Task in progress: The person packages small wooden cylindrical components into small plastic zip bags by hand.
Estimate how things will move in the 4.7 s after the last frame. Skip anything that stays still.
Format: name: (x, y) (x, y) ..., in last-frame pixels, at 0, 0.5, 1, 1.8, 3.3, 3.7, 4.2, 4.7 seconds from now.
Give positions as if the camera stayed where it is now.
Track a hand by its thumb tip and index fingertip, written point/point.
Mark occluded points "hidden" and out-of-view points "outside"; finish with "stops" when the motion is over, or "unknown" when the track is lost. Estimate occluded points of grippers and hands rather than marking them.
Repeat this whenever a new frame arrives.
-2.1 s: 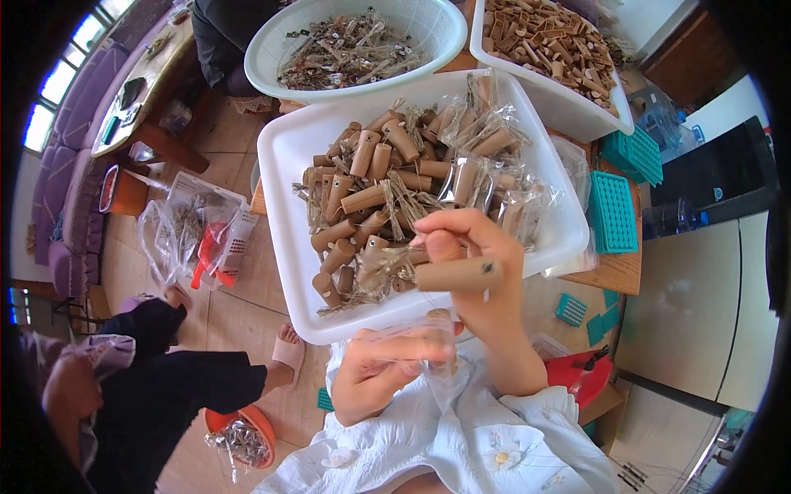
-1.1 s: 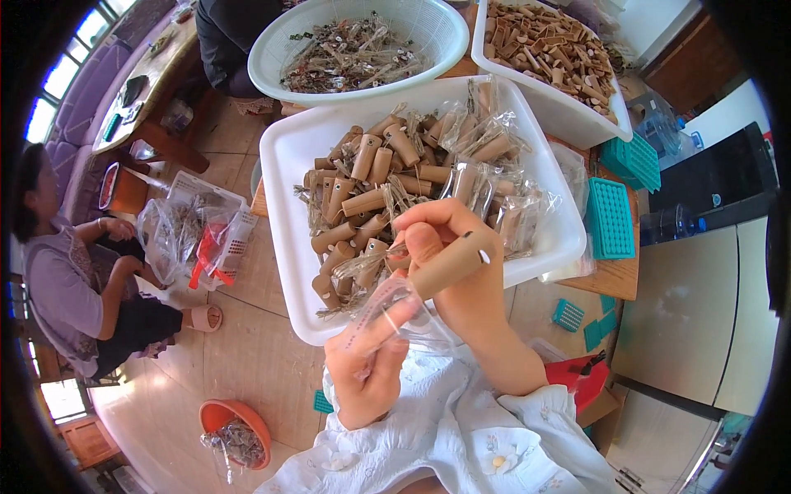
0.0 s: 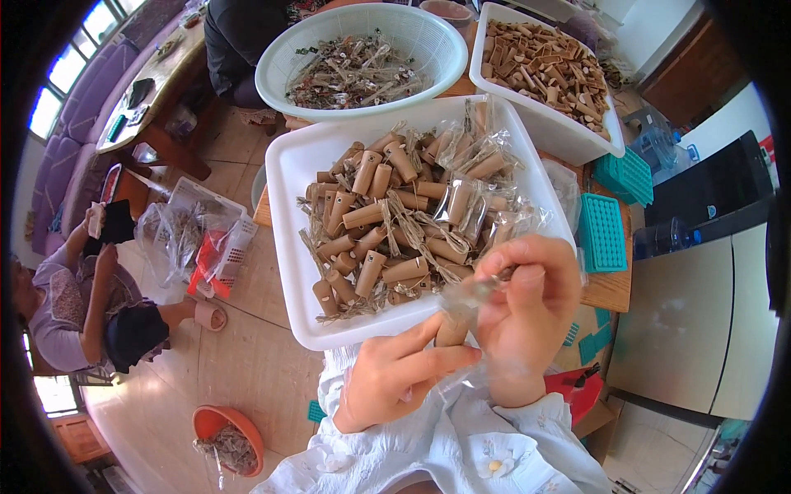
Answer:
wooden cylinder with twine cord: (455, 326) (466, 341) (456, 340) (486, 363) (464, 363) (466, 364) (461, 352) (472, 350)
small clear plastic bag: (470, 374) (437, 335) (431, 340) (442, 364) (397, 353) (412, 361) (419, 360) (426, 353)
left hand: (446, 371)/(470, 356) (439, 370)/(455, 358) (433, 372)/(443, 360) (422, 366)/(412, 353) (434, 377)/(409, 323) (446, 386)/(428, 329) (458, 396)/(447, 342) (452, 381)/(436, 327)
right hand: (521, 278)/(510, 249) (475, 333)/(465, 311) (470, 348)/(465, 319) (495, 393)/(514, 366) (463, 376)/(464, 345) (485, 367)/(480, 339) (475, 358)/(460, 327) (485, 356)/(483, 325)

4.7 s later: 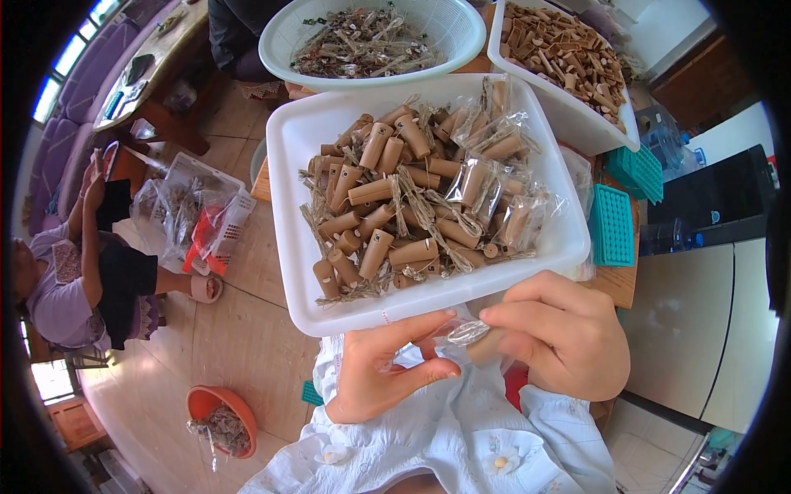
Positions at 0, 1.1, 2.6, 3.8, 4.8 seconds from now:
wooden cylinder with twine cord: (488, 343) (437, 341) (450, 341) (488, 371) (525, 225)
small clear plastic bag: (435, 342) (419, 342) (450, 331) (478, 368) (529, 222)
left hand: (461, 373)/(447, 315) (449, 363)/(435, 315) (448, 348)/(431, 330) (418, 374)/(416, 371) (444, 373)/(413, 356)
right hand: (500, 350)/(502, 317) (444, 356)/(440, 321) (470, 329)/(446, 315) (509, 349)/(479, 340) (555, 194)/(571, 194)

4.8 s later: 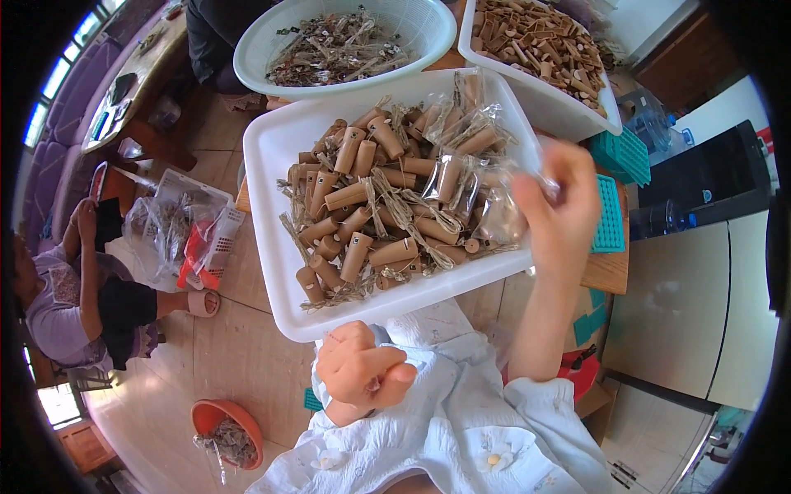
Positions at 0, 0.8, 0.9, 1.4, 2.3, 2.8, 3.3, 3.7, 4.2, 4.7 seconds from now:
wooden cylinder with twine cord: (501, 217) (469, 161) stops
small clear plastic bag: (504, 214) (473, 160) stops
wooden cylinder with twine cord: (393, 253) (393, 253) (393, 253) (393, 253) (384, 242) (451, 261) (442, 301) (416, 314) (417, 356) (446, 352)
small clear plastic bag: hidden (569, 247) (563, 254) (479, 370) (457, 394) (382, 390) (413, 386) (431, 422) (419, 447) (408, 444)
left hand: (426, 374)/(395, 359) (451, 394)/(455, 345) (453, 395)/(449, 348) (445, 394)/(480, 336) (427, 393)/(432, 374) (376, 365)/(368, 353) (397, 370)/(391, 358) (409, 375)/(411, 372) (417, 425)/(435, 425) (392, 405)/(400, 408)
right hand: (528, 183)/(546, 182) (541, 273)/(546, 252) (566, 265)/(567, 245) (505, 378)/(509, 353) (416, 252)/(407, 229) (465, 276)/(447, 229) (457, 315)/(427, 284) (428, 342)/(411, 289) (415, 372)/(398, 346) (412, 384)/(407, 341)

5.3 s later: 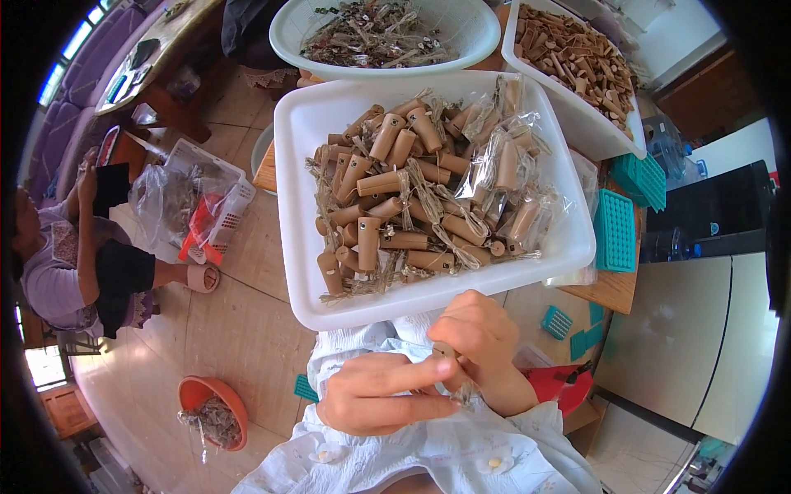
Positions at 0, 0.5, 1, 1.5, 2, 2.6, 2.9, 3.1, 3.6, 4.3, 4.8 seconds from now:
wooden cylinder with twine cord: (450, 366) (456, 305) (468, 316) (574, 306) (509, 292) (479, 311) (442, 322) (433, 328) (458, 319) (448, 359) (480, 358)
small clear plastic bag: (414, 438) (417, 391) (439, 366) (461, 280) (450, 309) (443, 316) (442, 318) (446, 317) (466, 310) (448, 359) (466, 358)
left hand: (434, 401)/(445, 402) (413, 378)/(429, 365) (418, 347)/(430, 329) (422, 306)/(414, 273) (443, 323)/(432, 285) (461, 338)/(455, 287) (462, 336)/(448, 282) (458, 338)/(447, 284) (459, 329)/(439, 288) (413, 332)/(422, 326) (416, 373)/(411, 367)
right hand: (414, 357)/(429, 335) (451, 328)/(452, 283) (478, 346)/(468, 307) (542, 322)/(584, 302) (507, 310)/(546, 281) (486, 327)/(504, 295) (463, 350)/(475, 319) (449, 354)/(465, 309) (485, 313)/(471, 285) (452, 369)/(449, 352) (500, 357)/(472, 336)

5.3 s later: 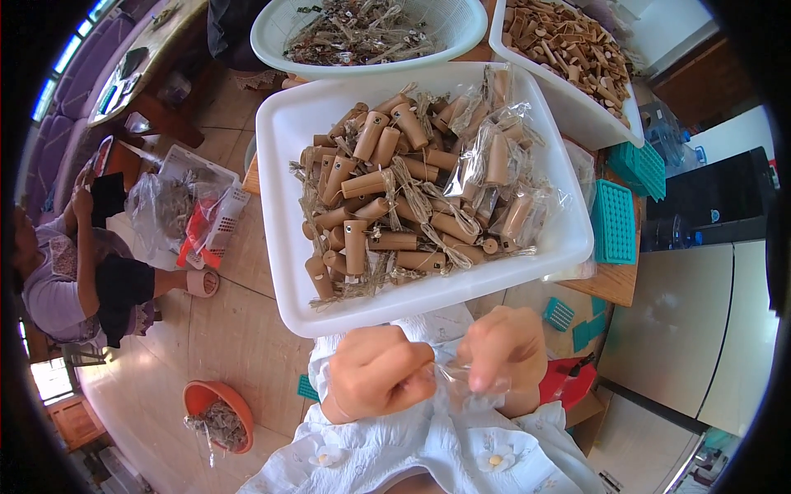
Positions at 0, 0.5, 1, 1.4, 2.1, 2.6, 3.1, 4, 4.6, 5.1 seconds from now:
wooden cylinder with twine cord: (470, 384) (523, 214) (534, 171) stops
small clear plastic bag: (467, 384) (529, 222) (536, 174) stops
wooden cylinder with twine cord: (356, 247) (356, 247) (356, 247) (356, 247) (356, 247) (351, 259) (445, 290) (464, 300) (449, 306) (484, 329)
small clear plastic bag: hidden hidden (575, 265) (592, 261) (465, 374) (423, 392) (378, 409) (396, 387) (405, 354) (418, 332)
left hand: (416, 360)/(418, 356) (423, 350)/(425, 356) (446, 393)/(446, 368) (474, 375)/(466, 357) (440, 381)/(469, 352) (416, 432)/(429, 424) (357, 385)/(364, 366) (412, 370)/(420, 362) (410, 352)/(410, 341) (417, 357)/(397, 334)
right hand: (479, 390)/(473, 386) (544, 230)/(563, 230) (556, 290)/(560, 262) (607, 280)/(602, 261) (502, 387)/(494, 374) (372, 238)/(361, 225) (455, 280)/(443, 251) (478, 329)/(479, 275) (470, 322)/(471, 283) (483, 357)/(505, 328)

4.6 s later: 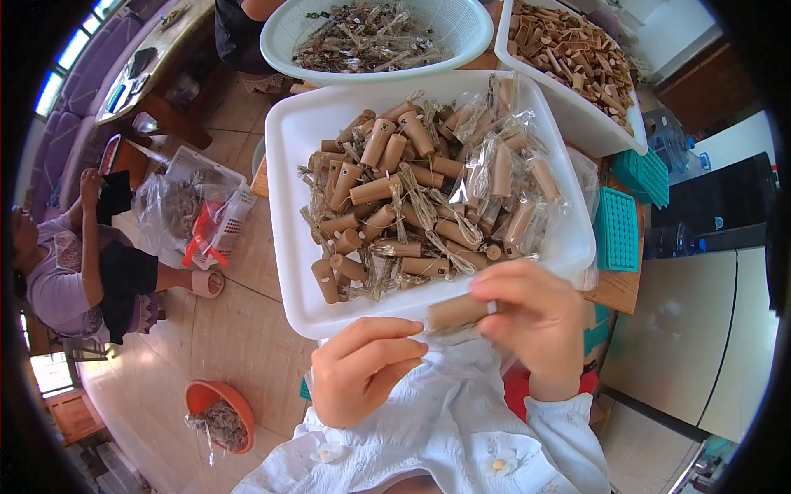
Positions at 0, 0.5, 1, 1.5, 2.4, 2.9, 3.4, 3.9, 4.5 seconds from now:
wooden cylinder with twine cord: (461, 311) (495, 336) (486, 350) (480, 353) (458, 353) (430, 360) (421, 353) (441, 348) (439, 349)
small clear plastic bag: (414, 358) (428, 337) (415, 350) (419, 355) (430, 351) (430, 353) (432, 347) (453, 339) (453, 340)
left hand: (419, 356)/(420, 345) (426, 362)/(407, 338) (432, 368)/(411, 337) (440, 379)/(428, 340) (448, 378)/(439, 332) (445, 381)/(434, 326) (441, 377)/(426, 318) (448, 373)/(436, 315) (445, 367)/(434, 306)
right hand: (482, 328)/(484, 289) (493, 364)/(516, 335) (489, 371)/(524, 338) (490, 380)/(515, 336) (471, 366)/(488, 332) (436, 382)/(449, 342) (438, 367)/(448, 349) (461, 351)/(475, 338) (462, 356)/(475, 343)

